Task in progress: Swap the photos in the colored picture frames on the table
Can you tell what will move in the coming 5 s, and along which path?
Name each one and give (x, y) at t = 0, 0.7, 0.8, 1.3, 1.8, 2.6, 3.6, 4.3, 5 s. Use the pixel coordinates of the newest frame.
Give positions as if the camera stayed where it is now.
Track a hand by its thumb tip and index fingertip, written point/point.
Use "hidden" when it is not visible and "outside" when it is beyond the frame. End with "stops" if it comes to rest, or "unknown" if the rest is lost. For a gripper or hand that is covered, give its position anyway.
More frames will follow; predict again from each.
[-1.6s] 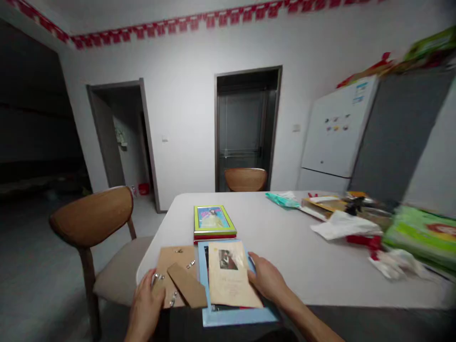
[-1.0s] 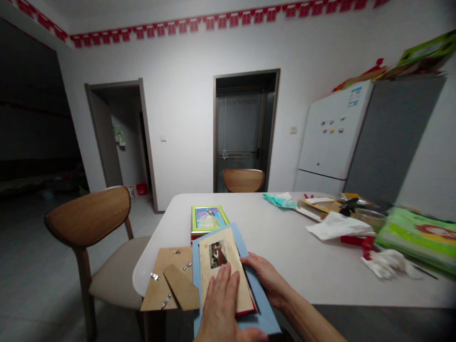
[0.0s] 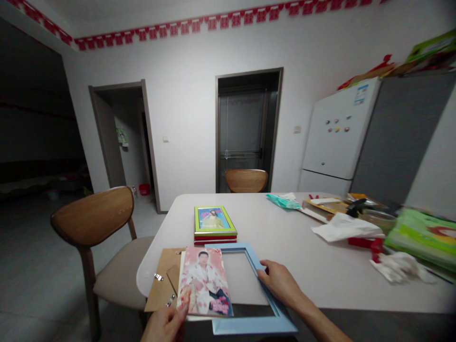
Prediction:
light blue picture frame: (241, 284) (236, 286) (236, 286) (236, 286) (241, 285) (236, 283) (233, 282) (236, 283) (230, 280)
brown backing board with stand: (170, 276) (170, 276) (170, 276) (170, 276) (170, 276) (170, 276) (224, 276) (234, 280) (230, 277)
pink photo with cream paper insert: (204, 281) (207, 278) (202, 270) (220, 262) (241, 279) (235, 280) (242, 258) hidden hidden
left hand: (187, 301)/(182, 333) (195, 313)/(209, 289) (193, 299)/(203, 278) (212, 281)/(216, 275) (229, 338)/(226, 295) (221, 340)/(226, 310) (227, 309)/(228, 291) (232, 340)/(226, 295) (221, 332)/(224, 315)
right hand: (261, 269)/(258, 263) (239, 275)/(235, 263) (232, 275)/(228, 265) (240, 254)/(235, 248) (249, 264)/(246, 255) (243, 264)/(244, 254) (255, 295)/(241, 278) (262, 294)/(249, 285) (251, 298)/(239, 286)

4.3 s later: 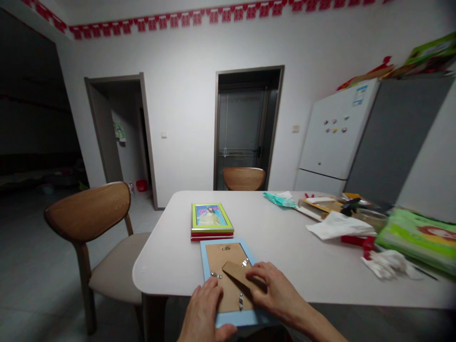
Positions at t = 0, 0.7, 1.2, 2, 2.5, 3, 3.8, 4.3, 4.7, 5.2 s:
light blue picture frame: (232, 278) (227, 275) (227, 274) (228, 274) (226, 273) (226, 274) (225, 276) stops
left hand: (227, 332)/(222, 290) (216, 325)/(219, 309) (219, 321)/(220, 304) (220, 320)/(219, 292) (218, 322)/(218, 299) (217, 323)/(218, 297) (215, 331)/(216, 294) (215, 329)/(214, 292) (216, 333)/(217, 299) (216, 334)/(216, 294)
right hand: (257, 288)/(245, 280) (247, 293)/(235, 281) (233, 317)/(225, 308) (243, 266)/(243, 273) (235, 294)/(229, 300) (226, 285)/(218, 286) (222, 248)/(222, 253) (219, 247)/(219, 249) (215, 247)/(217, 252) (216, 246)/(217, 246)

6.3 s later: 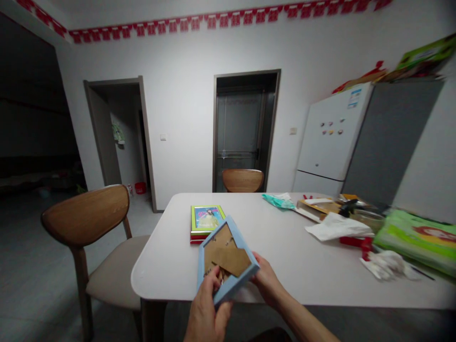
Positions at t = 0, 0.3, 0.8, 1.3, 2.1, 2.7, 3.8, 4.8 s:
light blue picture frame: (225, 259) (227, 260) (273, 255) (271, 259) (276, 261) stops
pink photo with cream paper insert: hidden (228, 257) (273, 254) (269, 259) (276, 259) stops
lime green picture frame: (208, 219) (208, 219) (208, 219) (208, 219) (204, 240) (222, 274) (216, 278) (216, 278)
blue photo of woman in gown with cream paper insert: (208, 219) (208, 219) (208, 219) (208, 219) (203, 238) hidden hidden hidden
left hand: (224, 300)/(220, 273) (228, 273)/(214, 258) (258, 291)/(258, 268) (231, 278)/(225, 259) (195, 248)/(197, 245) (236, 316)/(244, 290) (201, 331)/(206, 301) (201, 331)/(202, 291)
right hand: (242, 253)/(238, 251) (241, 259)/(243, 250) (291, 250)/(286, 241) (268, 244)/(264, 237) (210, 270)/(206, 258) (239, 254)/(231, 255) (231, 265)/(228, 270) (214, 288)/(211, 292)

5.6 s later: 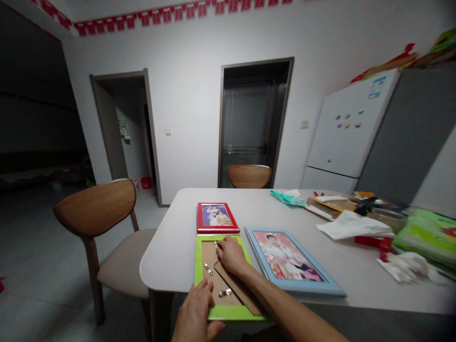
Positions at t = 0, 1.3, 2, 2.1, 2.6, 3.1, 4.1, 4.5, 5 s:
lime green picture frame: (226, 274) (233, 277) (231, 276) (231, 276) (231, 271) (234, 270) (231, 274) (233, 275) (232, 279)
brown backing board with stand: (225, 272) (220, 269) (176, 268) (178, 270) (168, 259) stops
blue photo of woman in gown with cream paper insert: hidden hidden (230, 274) (230, 274) (230, 268) (226, 261) (172, 265) (187, 266) (198, 280)
left hand: (213, 327)/(214, 286) (213, 287)/(208, 269) (159, 275)/(158, 264) (159, 278)/(158, 264) (248, 322)/(239, 277) (250, 299)/(236, 263) (163, 274)/(155, 259) (170, 277)/(165, 262) (183, 281)/(177, 265)
right hand: (219, 247)/(219, 249) (228, 271)/(222, 265) (249, 265)/(245, 250) (250, 265)/(244, 249) (248, 254)/(246, 236) (245, 250)/(244, 227) (250, 261)/(242, 247) (249, 264)/(241, 251) (230, 277)/(221, 264)

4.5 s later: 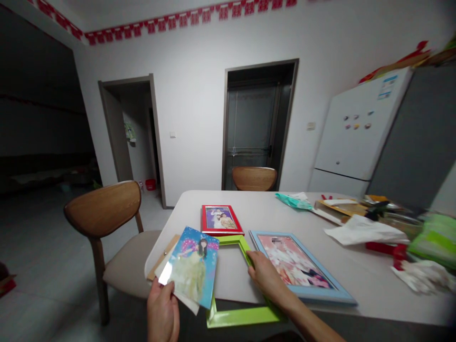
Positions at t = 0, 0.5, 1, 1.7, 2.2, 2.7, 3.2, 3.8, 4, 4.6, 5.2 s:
lime green picture frame: (237, 277) (235, 281) (235, 281) (235, 281) (235, 281) (228, 285) (235, 277) (235, 277) (235, 277) (238, 277) (239, 277)
brown backing board with stand: (166, 260) (166, 260) (166, 260) (166, 260) (166, 260) (166, 260) (175, 260) (179, 262) stops
blue photo of woman in gown with cream paper insert: (190, 268) (202, 283) (205, 281) (211, 270) (232, 260) (244, 251) (245, 254) (213, 258) (218, 260) (239, 272) (237, 270)
left hand: (174, 278)/(169, 263) (187, 282)/(181, 267) (194, 288)/(189, 273) (201, 282)/(200, 270) (234, 306)/(243, 274) (203, 302)/(200, 278) (181, 285)/(173, 270) (194, 252)/(196, 246) (200, 253)/(201, 247) (226, 330)/(219, 286) (225, 333)/(225, 303)
right hand: (253, 267)/(245, 254) (234, 280)/(225, 267) (229, 277)/(219, 261) (224, 264)/(220, 253) (239, 254)/(230, 246) (256, 250)/(249, 234) (256, 252)/(252, 232) (228, 262)/(223, 247) (233, 262)/(226, 246) (253, 269)/(240, 250) (249, 262)/(242, 257)

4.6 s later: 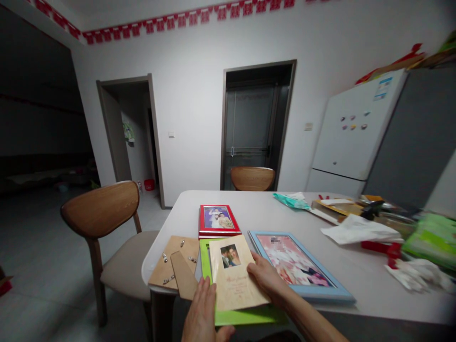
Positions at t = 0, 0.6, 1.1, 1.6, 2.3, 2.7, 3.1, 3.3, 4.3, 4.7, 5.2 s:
lime green picture frame: (235, 277) (236, 277) (236, 278) (239, 278) (237, 277) (237, 277) (237, 277) (237, 277) (227, 272) stops
brown backing board with stand: (177, 263) (177, 263) (177, 263) (177, 263) (176, 262) (191, 265) (233, 275) (234, 272) (227, 269) stops
left hand: (223, 330)/(216, 287) (222, 333)/(222, 304) (227, 336)/(230, 302) (232, 340)/(235, 312) (165, 294)/(164, 273) (193, 295)/(188, 271) (238, 313)/(236, 290) (233, 305)/(234, 292) (224, 316)/(224, 286) (222, 317)/(221, 286) (223, 319)/(220, 286)
right hand: (250, 269)/(237, 250) (247, 262)/(239, 257) (248, 269)/(247, 262) (218, 267)/(215, 268) (175, 299)/(182, 271) (217, 290)/(203, 266) (268, 300)/(249, 282) (262, 295)/(248, 279) (238, 307)/(227, 305) (246, 271)/(240, 268) (243, 268)/(239, 269)

